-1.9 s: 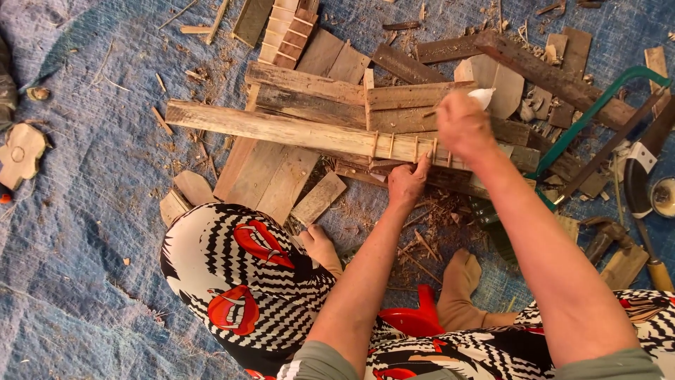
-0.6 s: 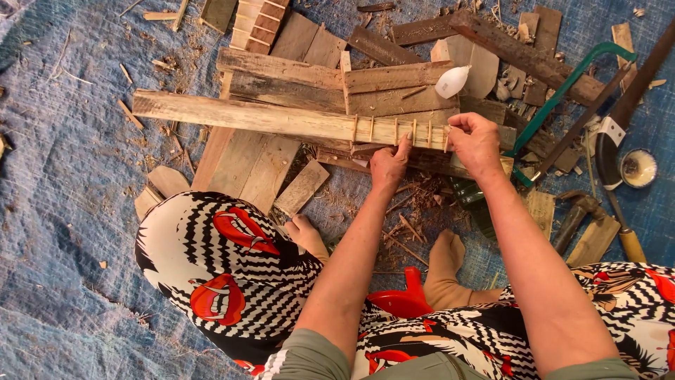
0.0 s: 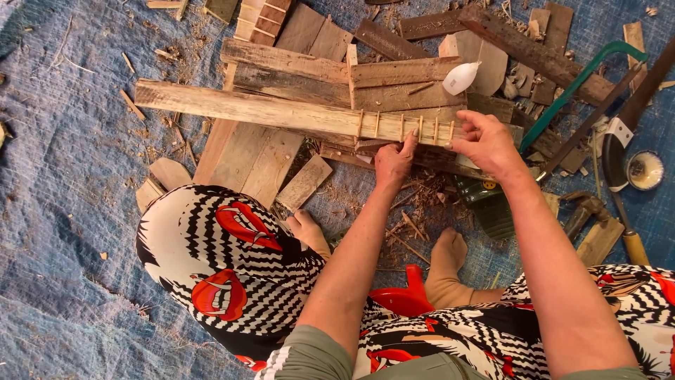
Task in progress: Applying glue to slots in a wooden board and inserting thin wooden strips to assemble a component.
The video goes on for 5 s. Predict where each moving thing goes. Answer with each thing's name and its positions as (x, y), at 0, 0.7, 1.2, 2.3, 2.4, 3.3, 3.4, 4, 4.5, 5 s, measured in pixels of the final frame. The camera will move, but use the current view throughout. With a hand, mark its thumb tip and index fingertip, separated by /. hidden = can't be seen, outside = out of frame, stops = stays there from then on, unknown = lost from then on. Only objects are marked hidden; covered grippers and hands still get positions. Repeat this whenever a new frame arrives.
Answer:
left hand: (417, 134)/(412, 161) (416, 132)/(412, 162) (416, 135)/(411, 160) (444, 139)/(441, 139) (443, 123)/(448, 118) (443, 112)/(443, 115) (445, 104)/(445, 112) (412, 203)/(410, 205) (418, 157)/(405, 162) (412, 138)/(407, 153)
right hand: (450, 143)/(461, 116) (447, 155)/(455, 123) (444, 154)/(452, 122) (446, 155)/(451, 127) (448, 154)/(453, 128) (451, 151)/(455, 127) (449, 153)/(454, 127) (448, 154)/(452, 128) (444, 155)/(451, 125) (443, 158)/(450, 128)

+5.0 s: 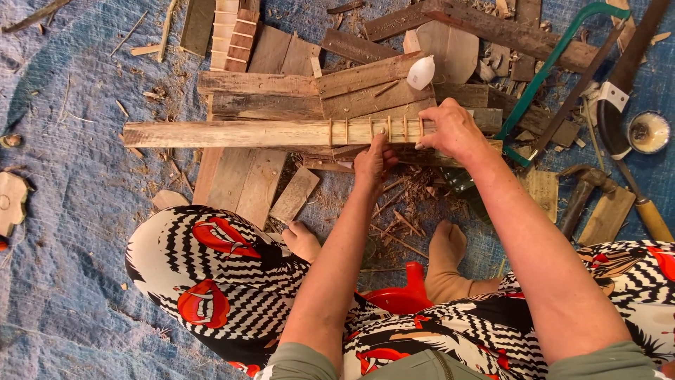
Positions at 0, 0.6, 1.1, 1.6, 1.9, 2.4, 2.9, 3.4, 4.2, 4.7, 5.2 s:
thin wooden strip: (422, 129) (421, 128) (421, 127) (423, 127) (423, 127) (423, 126) (423, 124) (423, 123) (425, 123) (437, 120) (446, 121)
right hand: (418, 149)/(421, 117) (419, 146)/(420, 116) (421, 145)/(420, 116) (422, 144)/(422, 115) (423, 145)/(423, 114) (425, 143)/(423, 112) (425, 143)/(425, 108) (425, 141)/(426, 108) (422, 140)/(428, 110) (438, 141)/(443, 107) (449, 141)/(448, 105)

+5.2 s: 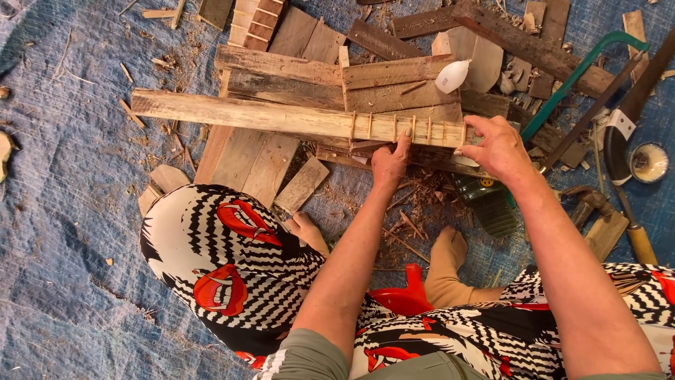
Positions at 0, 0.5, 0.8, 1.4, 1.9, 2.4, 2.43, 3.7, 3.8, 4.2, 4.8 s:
small white glue bottle: (452, 76) (452, 76) (452, 76) (452, 69) (487, 106) (474, 125) (473, 124) (473, 113) (474, 112) (473, 111) (471, 127)
right hand: (463, 154)/(467, 119) (458, 155)/(467, 118) (464, 143)/(481, 110) (445, 85)/(464, 62) (498, 112)/(501, 93) (493, 130)/(483, 113) (493, 130)/(483, 113) (488, 107)/(480, 108) (490, 107)/(480, 107) (489, 106)/(480, 105) (485, 122)/(475, 121)

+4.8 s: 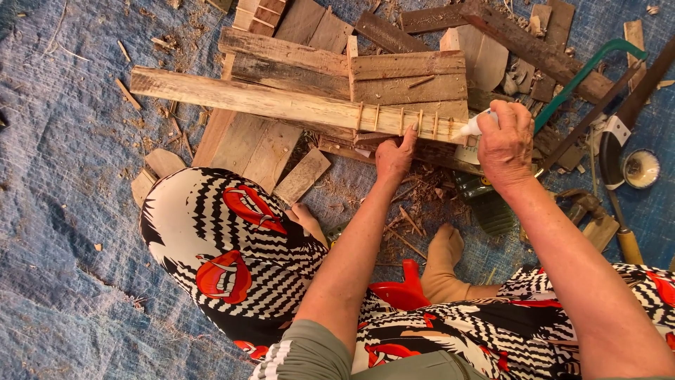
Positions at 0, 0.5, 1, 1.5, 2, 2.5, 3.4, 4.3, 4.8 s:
small white glue bottle: (478, 123) (478, 122) (478, 117) (485, 67) (453, 79) stops
thin wooden strip: (466, 140) (466, 140) (466, 140) (466, 140) (466, 140) (467, 132) (457, 126) (449, 133) (449, 133)
right hand: (489, 121)/(480, 118) (490, 121)/(481, 118) (493, 118)/(482, 111) (482, 83)/(497, 63) (472, 101)/(477, 92) (471, 123)/(468, 120) (459, 135)/(461, 135) (446, 151)/(457, 112) (446, 152)/(451, 116)

